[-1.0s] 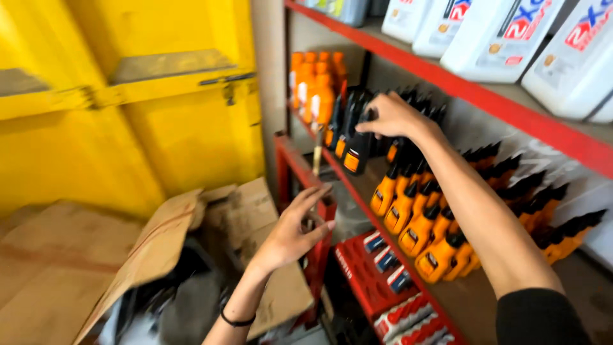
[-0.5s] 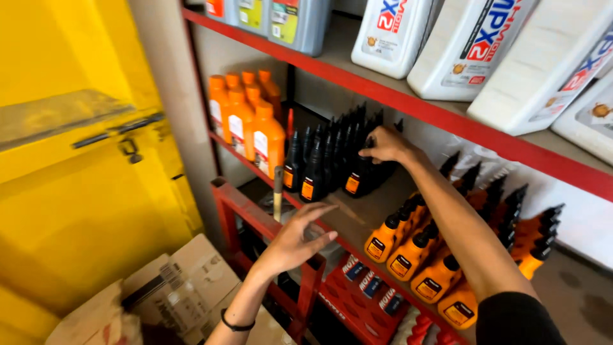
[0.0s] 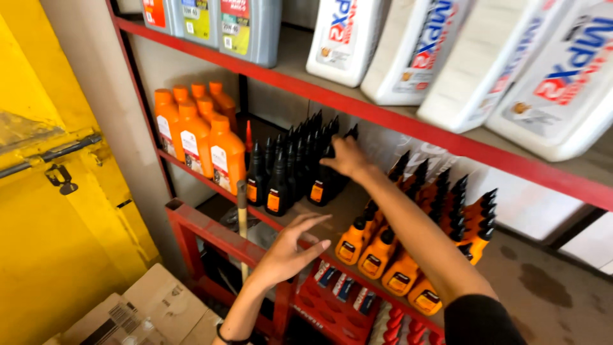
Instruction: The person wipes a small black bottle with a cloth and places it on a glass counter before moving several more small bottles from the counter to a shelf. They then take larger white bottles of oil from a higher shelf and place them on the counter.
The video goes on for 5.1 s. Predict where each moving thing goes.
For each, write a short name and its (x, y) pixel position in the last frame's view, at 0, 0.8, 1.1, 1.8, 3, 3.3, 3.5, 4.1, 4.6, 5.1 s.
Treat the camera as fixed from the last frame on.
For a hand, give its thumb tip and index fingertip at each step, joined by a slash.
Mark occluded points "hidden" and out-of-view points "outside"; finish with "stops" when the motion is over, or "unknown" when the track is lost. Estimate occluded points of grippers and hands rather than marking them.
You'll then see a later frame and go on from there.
white MPX2 oil bottle with blue cap: (565, 84) (565, 84) (518, 102) outside hidden hidden hidden hidden hidden hidden
left hand: (328, 245)/(329, 216) (465, 179)/(477, 131) (493, 106)/(500, 56) (587, 65)/(547, 10) unknown
right hand: (321, 161)/(333, 144) (500, 158)/(511, 146) (511, 113)/(607, 62) (574, 104)/outside unknown

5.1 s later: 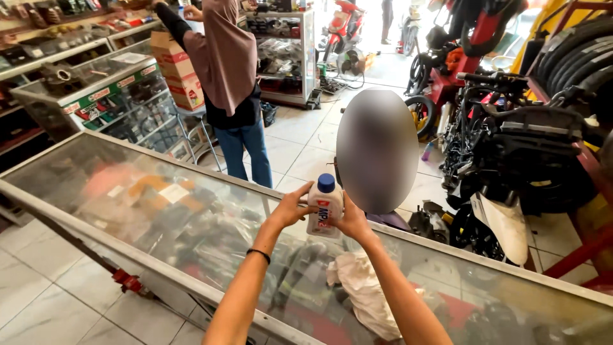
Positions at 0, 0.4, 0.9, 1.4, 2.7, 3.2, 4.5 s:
left hand: (317, 212)/(313, 182) (318, 212)/(314, 179) (349, 236)/(353, 221) outside unknown
right hand: (326, 221)/(336, 194) (323, 221)/(335, 192) (432, 278)/(435, 267) outside unknown

